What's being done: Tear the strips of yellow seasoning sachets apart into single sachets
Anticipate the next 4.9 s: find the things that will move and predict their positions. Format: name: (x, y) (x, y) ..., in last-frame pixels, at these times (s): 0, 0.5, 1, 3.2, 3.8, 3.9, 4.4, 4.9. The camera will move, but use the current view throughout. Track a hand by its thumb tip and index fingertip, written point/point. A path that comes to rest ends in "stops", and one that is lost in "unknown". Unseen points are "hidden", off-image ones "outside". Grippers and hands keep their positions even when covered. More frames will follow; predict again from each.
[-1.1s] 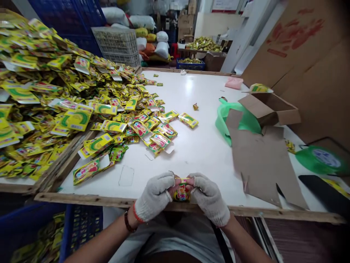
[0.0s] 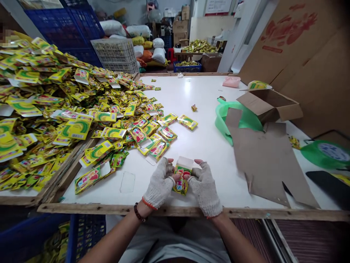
small yellow-green carton: (182, 179) (180, 188) (182, 192) hidden hidden hidden hidden hidden
small yellow-green carton: (159, 149) (159, 149) (159, 149) (174, 160) (177, 192) (176, 194) (176, 194) (176, 200)
left hand: (180, 174)/(176, 162) (178, 177)/(181, 176) (179, 180)/(173, 168) (178, 167)/(174, 163) (175, 182)/(174, 178) (174, 182)/(172, 183) (174, 178)/(177, 180) (173, 203)/(180, 195)
right hand: (188, 174)/(193, 161) (188, 179)/(185, 169) (188, 181)/(184, 176) (178, 166)/(177, 154) (187, 183)/(183, 177) (184, 181)/(181, 182) (181, 178)/(176, 179) (188, 202)/(178, 192)

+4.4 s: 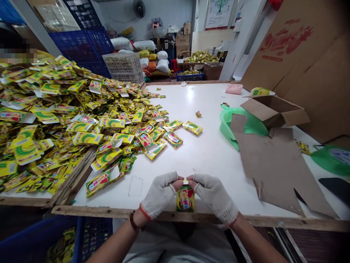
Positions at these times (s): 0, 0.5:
left hand: (183, 182)/(186, 184) (183, 207)/(189, 199)
right hand: (190, 182)/(185, 182) (198, 206)/(187, 196)

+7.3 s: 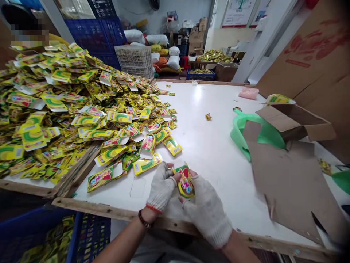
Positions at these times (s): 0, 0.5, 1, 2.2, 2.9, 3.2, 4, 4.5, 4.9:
small yellow-green carton: (185, 182) (190, 205) (192, 206) hidden hidden hidden hidden hidden hidden
small yellow-green carton: (147, 164) (147, 164) (147, 164) (167, 174) (191, 203) (188, 199) (187, 208) hidden hidden
small yellow-green carton: (172, 146) (172, 146) (172, 146) (172, 146) (172, 146) (172, 146) (172, 146) (174, 148) (180, 141)
left hand: (182, 173)/(173, 166) (187, 192)/(189, 188) (192, 189)/(191, 192) (164, 174)/(168, 171) (187, 189)/(186, 187) (185, 185)/(185, 176) (188, 207)/(189, 209) (175, 147)/(169, 147) (184, 148)/(179, 139)
right hand: (185, 191)/(191, 171) (198, 192)/(195, 191) (199, 188)/(194, 191) (181, 198)/(180, 190) (200, 195)/(198, 187) (195, 187)/(193, 177) (200, 207)/(194, 199) outside (185, 198)/(179, 190)

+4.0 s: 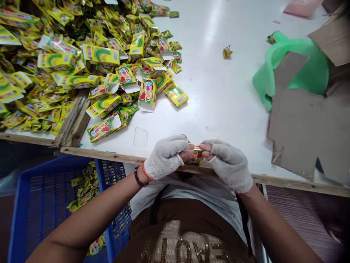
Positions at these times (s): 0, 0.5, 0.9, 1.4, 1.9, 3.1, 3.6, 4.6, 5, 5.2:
small yellow-green carton: (176, 94) (177, 97) (185, 89) (197, 145) (196, 147) (196, 149) (195, 154) stops
left hand: (193, 153)/(194, 155) (180, 89)/(171, 92) (191, 94)/(185, 83) (191, 135)/(185, 128) (199, 144)/(194, 133) (193, 137)/(194, 139) (191, 147)/(193, 144) (193, 141)/(192, 144) (193, 150)/(198, 149) (188, 149)/(191, 138)
right hand: (207, 153)/(201, 147) (126, 202)/(119, 193) (190, 146)/(184, 139) (204, 140)/(205, 130) (212, 144)/(211, 137) (205, 139)/(202, 136) (205, 150)/(203, 143) (198, 144)/(194, 141) (200, 146)/(194, 143) (204, 146)/(199, 135)

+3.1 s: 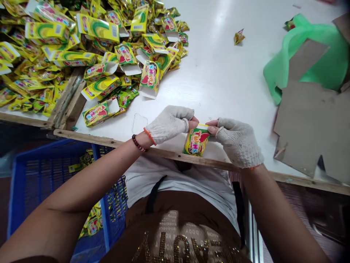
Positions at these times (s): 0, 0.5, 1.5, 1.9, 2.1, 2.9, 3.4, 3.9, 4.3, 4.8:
small yellow-green carton: (150, 77) (150, 77) (150, 77) (150, 77) (150, 77) (189, 131) (193, 138) (195, 139) stops
left hand: (196, 125)/(197, 127) (194, 135)/(196, 132) (196, 129)/(194, 133) (196, 138)/(201, 138) (191, 137)/(195, 125) (185, 116)/(197, 101) (199, 130)/(191, 117) (201, 125)/(198, 119) (200, 131)/(197, 122) (202, 117)/(197, 120)
right hand: (209, 129)/(206, 125) (208, 140)/(206, 133) (201, 133)/(197, 130) (204, 135)/(197, 132) (207, 136)/(203, 125) (200, 130)/(194, 122) (209, 133)/(209, 122) (211, 136)/(209, 123) (213, 135)/(208, 132) (214, 131)/(204, 124)

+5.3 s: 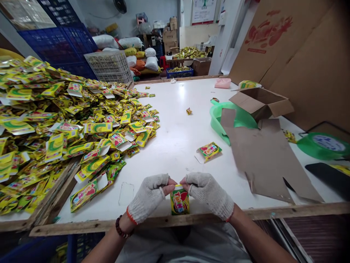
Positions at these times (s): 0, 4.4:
small yellow-green carton: (209, 151) (184, 191)

